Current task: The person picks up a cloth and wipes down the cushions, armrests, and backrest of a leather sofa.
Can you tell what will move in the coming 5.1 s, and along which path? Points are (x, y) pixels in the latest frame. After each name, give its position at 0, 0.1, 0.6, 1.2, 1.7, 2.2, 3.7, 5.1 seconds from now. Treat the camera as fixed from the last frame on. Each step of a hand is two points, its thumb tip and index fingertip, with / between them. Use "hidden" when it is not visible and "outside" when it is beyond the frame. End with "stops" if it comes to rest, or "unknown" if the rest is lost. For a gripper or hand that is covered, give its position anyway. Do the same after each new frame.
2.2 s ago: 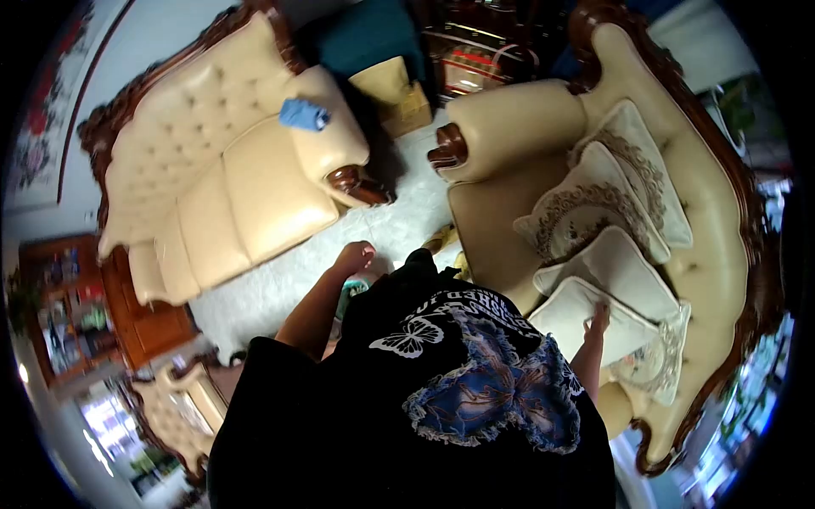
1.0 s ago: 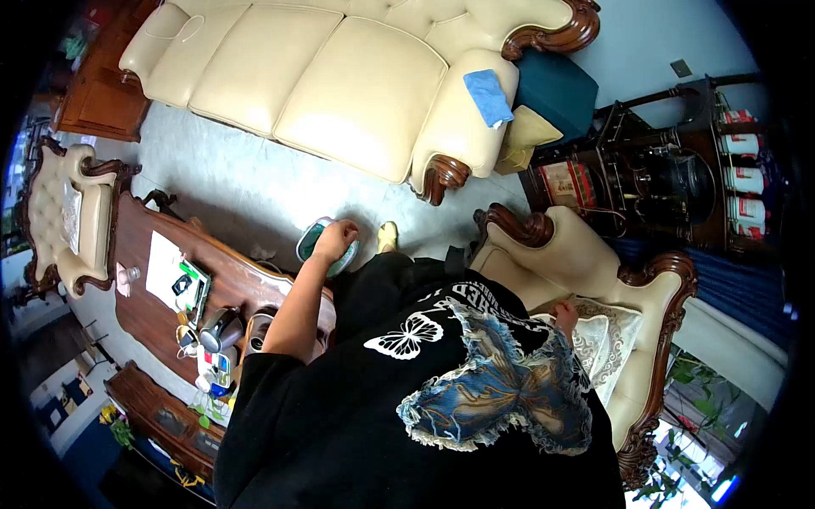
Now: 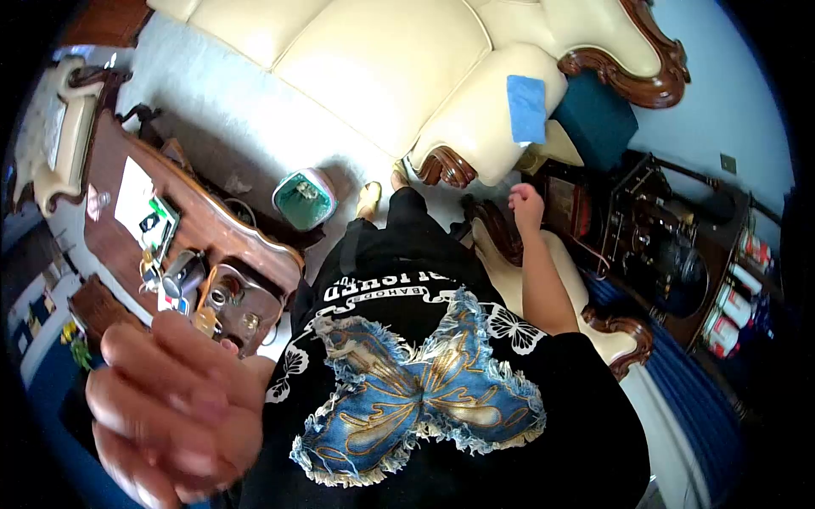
blue cleaning cloth: (526, 108) (526, 108) (538, 112) (537, 108) (545, 83) (534, 44) (356, 229) (431, 194)
left hand: (166, 485)/(177, 457) outside outside unknown
right hand: (515, 195)/(513, 191) (524, 170)/(525, 163) (520, 128)/(540, 100) (517, 129)/(537, 103) (530, 101)/(547, 78) (536, 61)/(543, 40) (382, 235)/(379, 209) (455, 211)/(429, 212)

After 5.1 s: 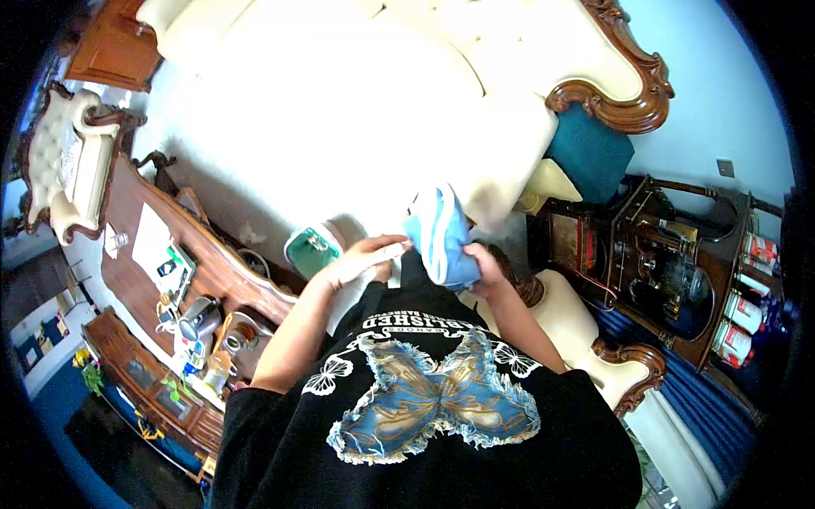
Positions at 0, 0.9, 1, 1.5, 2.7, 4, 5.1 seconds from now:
blue cleaning cloth: (441, 237) (587, 164) (673, 160) (636, 151) (651, 51) (492, 84) (486, 146)
left hand: (399, 249)/(404, 244) (407, 180)/(409, 178) (374, 178)/(374, 177) (330, 202)/(334, 205) (305, 269)/(303, 266) (326, 272)/(328, 273) (356, 298)/(359, 299)
right hand: (464, 246)/(441, 251) (593, 175)/(600, 166) (671, 165)/(681, 162) (619, 163)/(629, 145) (641, 42)/(650, 31) (494, 91)/(497, 81) (476, 144)/(480, 134)

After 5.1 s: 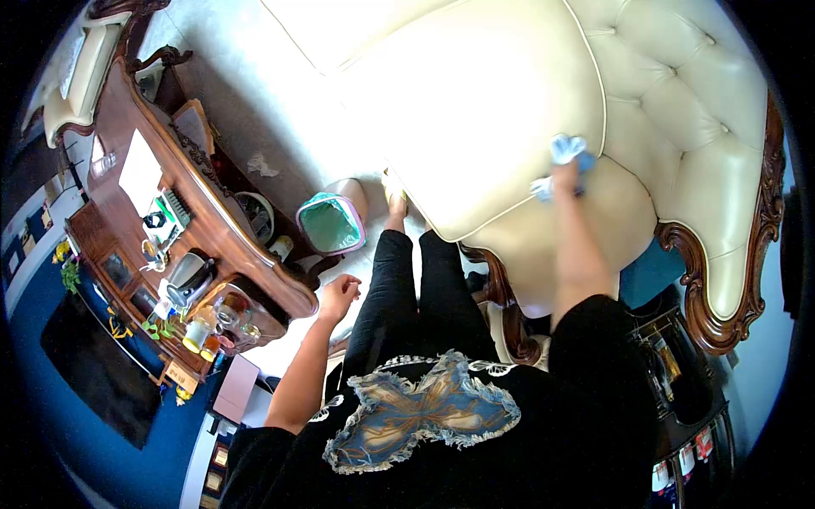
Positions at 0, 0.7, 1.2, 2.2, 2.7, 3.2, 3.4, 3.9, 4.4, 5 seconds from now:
blue cleaning cloth: (564, 165) (594, 94) (324, 210) (332, 119) (507, 25) (332, 222) (440, 147) (569, 147) (558, 24) (292, 141)
left hand: (354, 284)/(357, 284) (352, 283)/(353, 282) (346, 276)/(346, 272) (363, 289)/(365, 285) (363, 285)/(364, 281) (366, 284)/(368, 281) (365, 270)/(368, 266) (417, 149)/(394, 94) (417, 137)/(391, 86) (408, 150)/(396, 120)
right hand: (555, 158)/(564, 148) (580, 112)/(594, 104) (327, 193)/(330, 187) (333, 141)/(336, 137) (500, 39)/(511, 35) (335, 209)/(343, 205) (448, 152)/(458, 149) (558, 164)/(572, 162) (549, 34)/(561, 27) (307, 123)/(298, 122)

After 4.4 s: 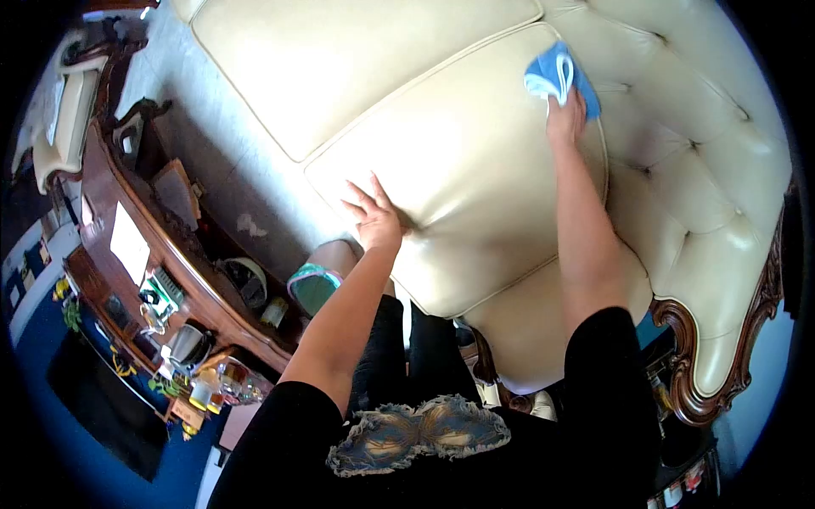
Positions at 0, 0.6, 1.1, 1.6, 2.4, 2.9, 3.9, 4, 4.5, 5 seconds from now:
blue cleaning cloth: (560, 80) (268, 246) (437, 175) (423, 270) (496, 289) (411, 394) (304, 298) (299, 281) (497, 197) (452, 95)
left hand: (400, 227)/(367, 176) (389, 254)/(374, 224) (364, 359)/(362, 352) (352, 363)/(353, 356) (365, 381)/(350, 349) (378, 432)/(402, 364) (346, 330)/(329, 239) (328, 370)/(342, 261) (245, 228)/(254, 203) (229, 213)/(232, 204)
right hand: (549, 94)/(564, 84) (280, 228)/(272, 223) (432, 188)/(423, 175) (448, 280)/(440, 263) (497, 305)/(508, 285) (451, 397)/(428, 371) (232, 392)/(365, 217) (275, 388)/(373, 209) (496, 203)/(530, 187) (420, 124)/(434, 73)

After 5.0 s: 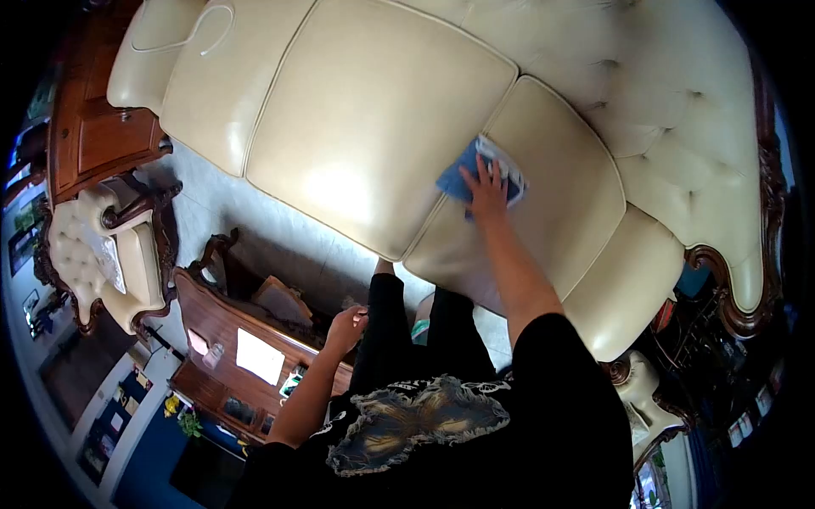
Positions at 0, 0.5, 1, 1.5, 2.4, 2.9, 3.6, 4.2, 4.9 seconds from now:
blue cleaning cloth: (481, 177) (522, 98) (362, 298) (420, 91) (400, 87) (406, 86) (405, 85) (399, 84) (392, 85)
left hand: (366, 318)/(364, 310) (366, 317)/(367, 314) (349, 304)/(351, 299) (336, 284)/(338, 277) (316, 159)/(292, 145) (296, 72)/(286, 73) (242, 172)/(241, 172) (231, 246)/(231, 254) (213, 259)/(227, 270)
right hand: (468, 206)/(463, 167) (506, 99)/(511, 74) (360, 297)/(364, 274) (418, 115)/(422, 80) (387, 103)/(382, 74) (389, 107)/(387, 81) (389, 107)/(387, 80) (387, 108)/(385, 79) (380, 104)/(381, 82)

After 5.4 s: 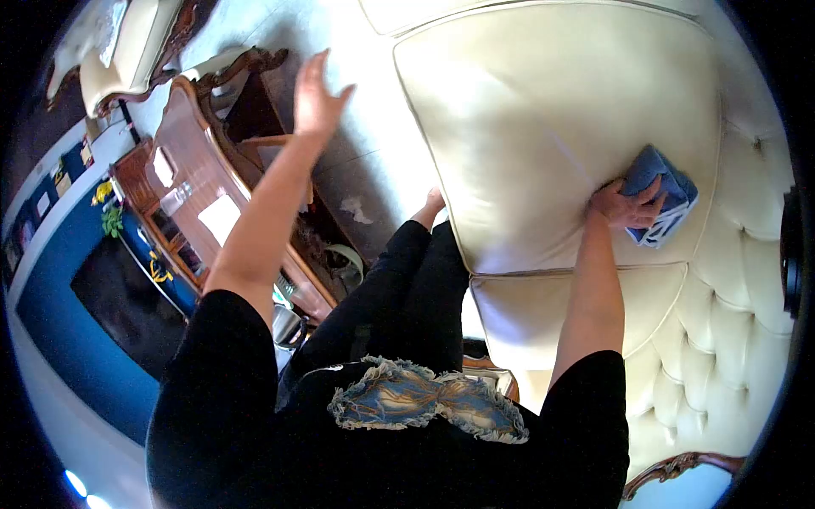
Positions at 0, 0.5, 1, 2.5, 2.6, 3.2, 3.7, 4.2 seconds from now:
blue cleaning cloth: (660, 195) (710, 171) (369, 165) (703, 126) (633, 60) (692, 113) (450, 211) (661, 78)
left hand: (353, 84)/(328, 50) (497, 152)/(467, 62) (456, 183)/(450, 155) (506, 132)/(414, 94) (505, 136)/(416, 95) (491, 138)/(407, 94) (482, 113)/(465, 61) (527, 115)/(506, 50)
right hand: (625, 180)/(657, 179) (702, 153)/(716, 161) (382, 146)/(361, 118) (690, 115)/(709, 108) (610, 79)/(621, 47) (672, 109)/(690, 92) (440, 229)/(422, 214) (619, 88)/(665, 72)

